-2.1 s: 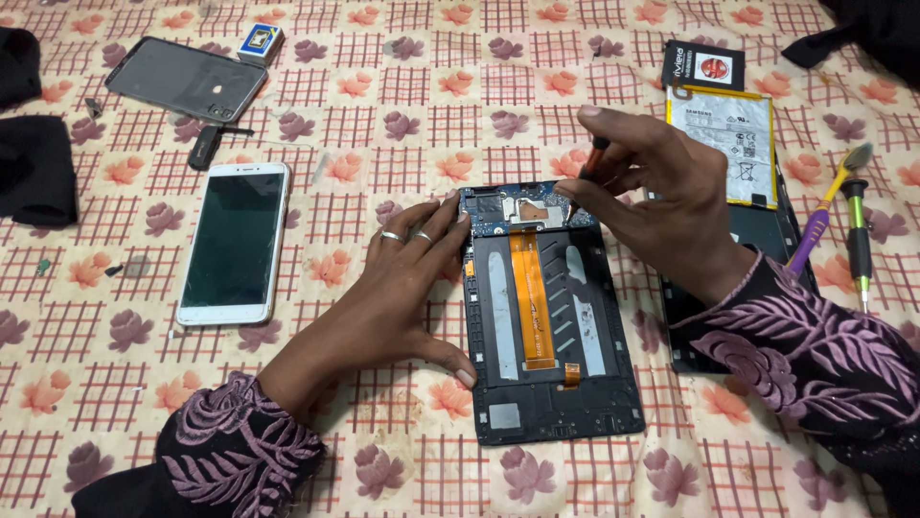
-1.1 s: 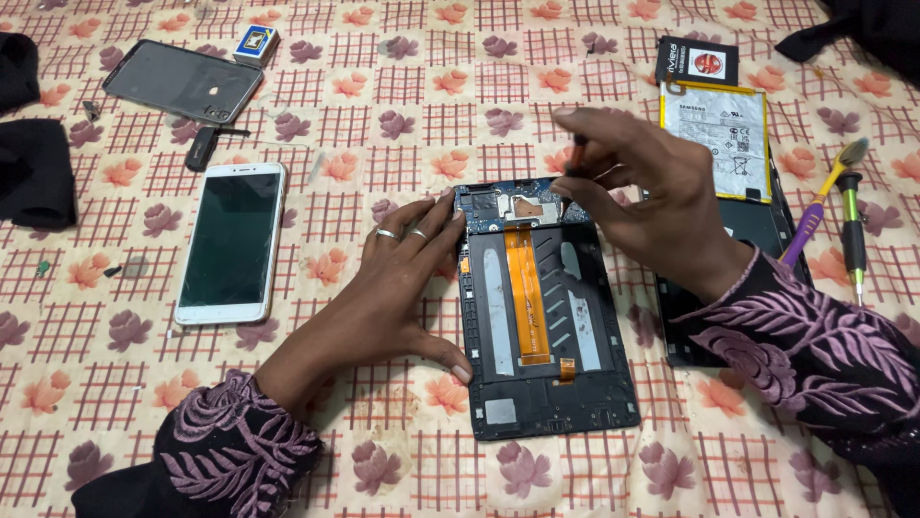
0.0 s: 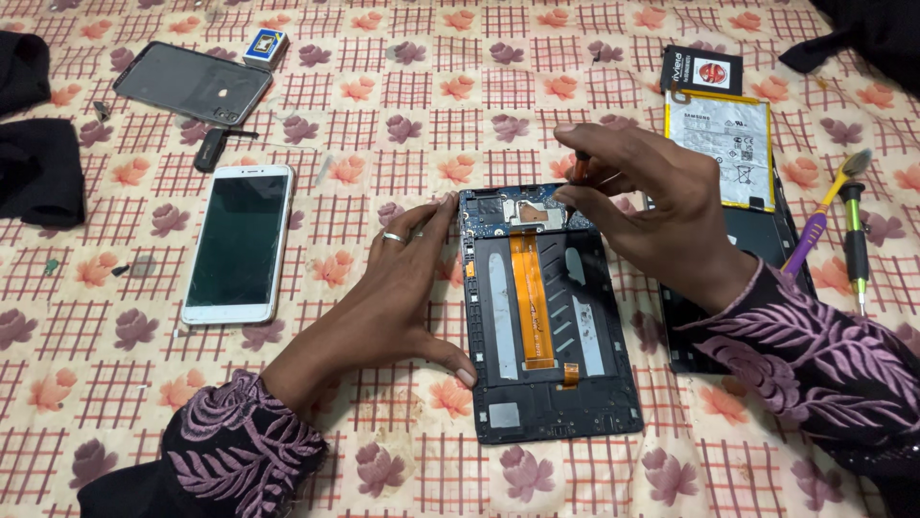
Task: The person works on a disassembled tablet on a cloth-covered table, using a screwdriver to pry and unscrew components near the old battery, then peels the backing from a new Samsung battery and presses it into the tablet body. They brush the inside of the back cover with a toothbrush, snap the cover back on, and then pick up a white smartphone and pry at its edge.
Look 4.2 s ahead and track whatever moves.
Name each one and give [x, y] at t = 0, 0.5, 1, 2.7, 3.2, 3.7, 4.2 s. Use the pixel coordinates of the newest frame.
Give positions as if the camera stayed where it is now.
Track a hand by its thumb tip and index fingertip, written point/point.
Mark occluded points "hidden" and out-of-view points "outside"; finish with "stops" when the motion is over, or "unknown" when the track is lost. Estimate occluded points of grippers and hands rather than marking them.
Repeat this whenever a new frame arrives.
black and orange screwdriver: [578, 176] [583, 166] [585, 171] [602, 184] [636, 182] [613, 225] [612, 205]
opened tablet body: [546, 312] [546, 312] [546, 312] [546, 312] [546, 312] [546, 312] [537, 286]
left hand: [469, 391]/[447, 199] [469, 390]/[447, 199] [469, 390]/[449, 201] outside/[687, 514] [450, 412]/[441, 230] [467, 441]/[458, 231] [462, 407]/[447, 207]
right hand: [557, 192]/[554, 127] [567, 186]/[568, 108] [565, 192]/[574, 132] [593, 213]/[586, 197] [624, 241]/[622, 206] [632, 373]/[597, 231] [622, 350]/[595, 213]

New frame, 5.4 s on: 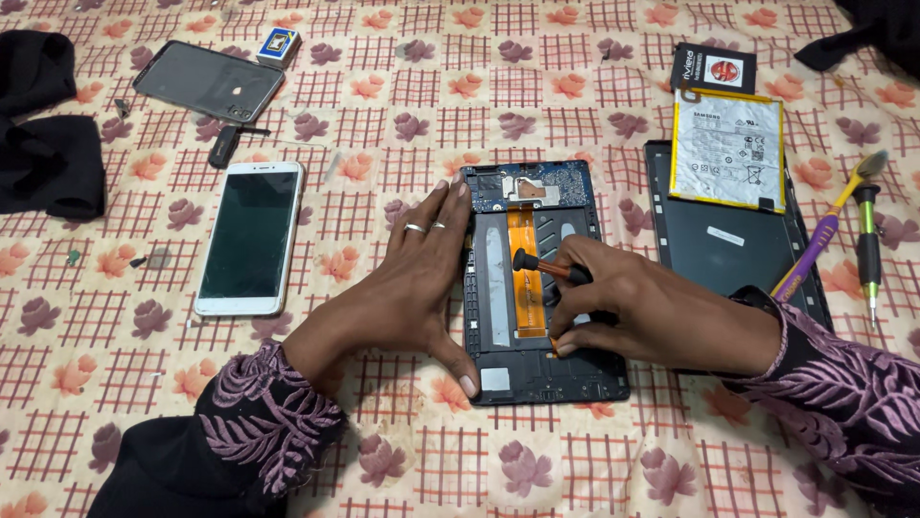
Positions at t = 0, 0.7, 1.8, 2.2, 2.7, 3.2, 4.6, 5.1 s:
black and orange screwdriver: [555, 269] [548, 271] [635, 247] [625, 250] [624, 241] stops
yellow-edged silver Samsung battery: [727, 150] [727, 150] [727, 150] [727, 150] [726, 149] [730, 134] [509, 289] [526, 269]
left hand: [469, 396]/[461, 196] [486, 378]/[459, 190] [508, 305]/[517, 275] [512, 314]/[519, 287] [519, 311]/[526, 282] [515, 315]/[521, 285] [382, 261]/[520, 237] [382, 256]/[527, 226]
right hand: [566, 351]/[561, 330] [585, 295]/[519, 303] [599, 244]/[606, 219] [607, 242]/[602, 222] [704, 158]/[773, 119] [706, 176]/[762, 124] [503, 385]/[526, 218] [496, 409]/[482, 308]

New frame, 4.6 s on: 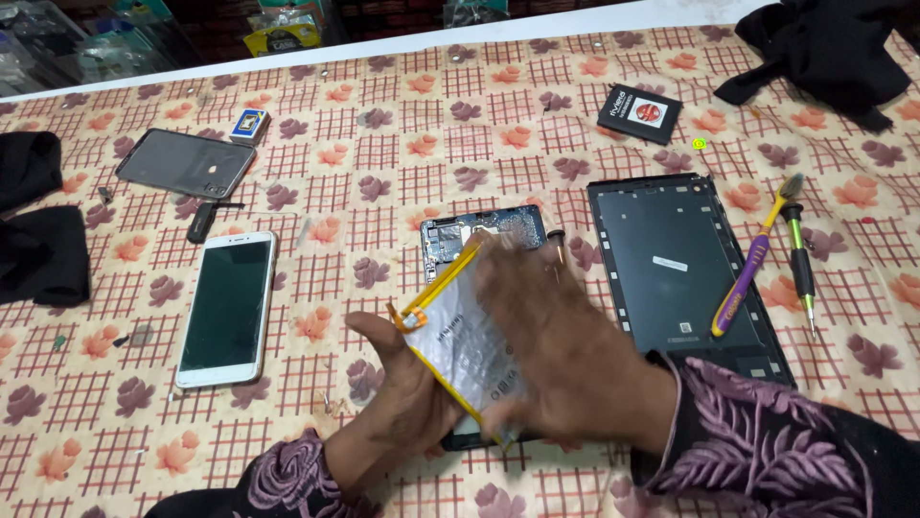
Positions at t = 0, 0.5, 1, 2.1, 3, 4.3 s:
yellow-edged silver Samsung battery: [467, 334] [486, 311] [518, 236] [516, 221] [530, 186] [509, 312]
left hand: [353, 315]/[488, 276] [352, 311]/[494, 265] [472, 295]/[491, 271] [471, 296]/[455, 256] [442, 273]/[417, 222] [451, 410]/[422, 248]
right hand: [477, 424]/[480, 264] [478, 448]/[454, 350] [593, 218]/[586, 190] [595, 226]/[593, 195] [582, 227]/[585, 146] [557, 325]/[525, 216]

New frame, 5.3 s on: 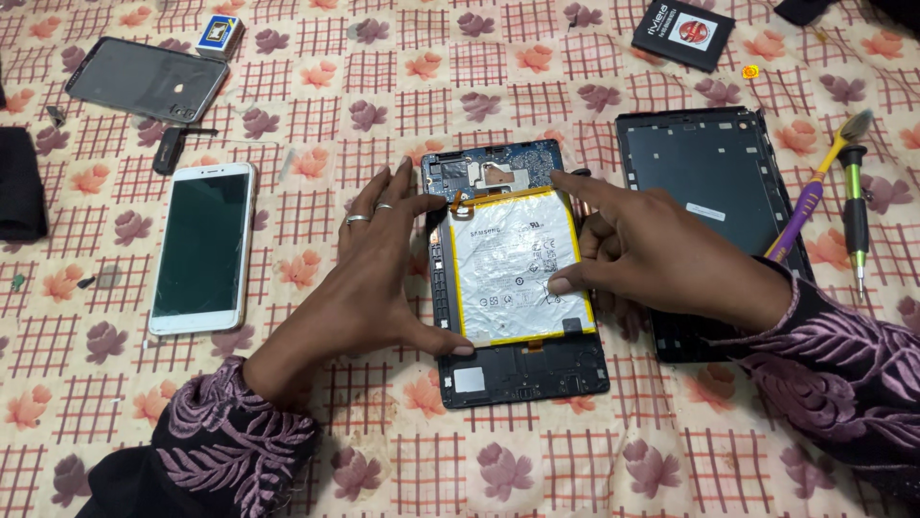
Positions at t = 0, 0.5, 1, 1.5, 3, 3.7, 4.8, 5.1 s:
left hand: [460, 356]/[435, 198] [456, 351]/[441, 198] [457, 341]/[440, 194] [458, 342]/[442, 197] [461, 355]/[443, 194] [458, 356]/[445, 195] [468, 351]/[443, 188] [471, 356]/[460, 187]
right hand: [552, 289]/[548, 178] [565, 299]/[550, 210] [565, 321]/[550, 216] [562, 328]/[550, 214] [602, 343]/[558, 205] [594, 337]/[544, 206] [582, 334]/[533, 216] [584, 333]/[546, 226]

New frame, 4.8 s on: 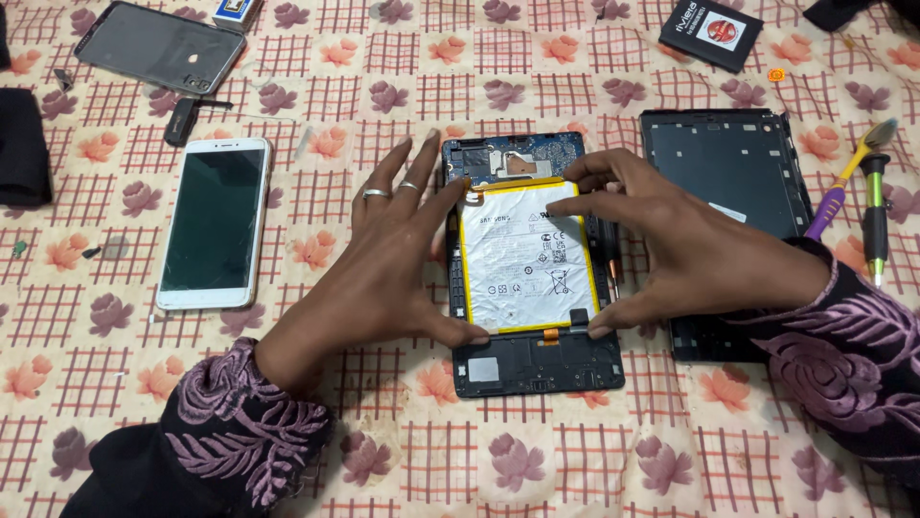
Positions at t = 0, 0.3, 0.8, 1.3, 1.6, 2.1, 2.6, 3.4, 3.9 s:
left hand: [474, 343]/[459, 177] [479, 348]/[477, 176] [487, 340]/[507, 174] [493, 322]/[491, 151] [491, 332]/[501, 159] [485, 339]/[510, 194] [482, 326]/[461, 172] [486, 337]/[456, 177] [473, 323]/[452, 170]
right hand: [590, 330]/[548, 210] [594, 330]/[561, 221] [595, 331]/[570, 289] [608, 362]/[552, 310] [598, 386]/[578, 326] [598, 374]/[586, 342] [590, 313]/[555, 220] [585, 298]/[551, 227] [558, 325]/[496, 301]

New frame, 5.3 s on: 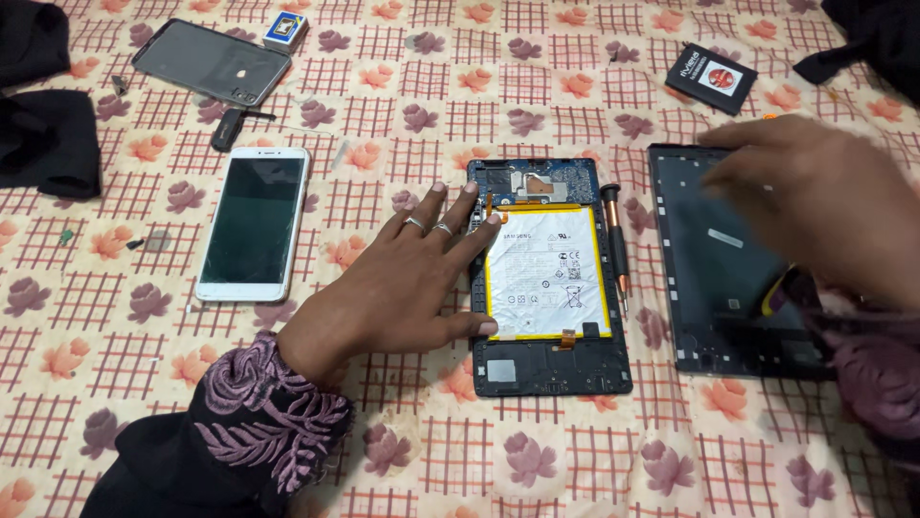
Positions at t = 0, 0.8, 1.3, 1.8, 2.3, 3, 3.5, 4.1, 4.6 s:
black tablet back cover: [730, 258] [730, 258] [737, 258] [755, 254] [759, 271] [471, 199] [485, 205] [539, 249] [554, 287]
purple and yellow toothbrush: [775, 294] [802, 257] [831, 279] [831, 279] [831, 279] [822, 272] [850, 252] [751, 73] [670, 135]
left hand: [489, 329]/[487, 220] [481, 333]/[485, 219] [515, 274]/[497, 200] [549, 289]/[547, 232] [647, 334]/[602, 262] [372, 185]/[436, 183] [393, 175]/[451, 170] [510, 278]/[511, 191] [529, 301]/[548, 211]
right hand: [736, 201]/[728, 193] [781, 245]/[808, 223] [763, 224]/[815, 229] [763, 195]/[752, 200] [712, 205]/[713, 223] [794, 251]/[839, 249] [820, 243]/[847, 236] [752, 115]/[752, 70] [689, 144]/[681, 119]

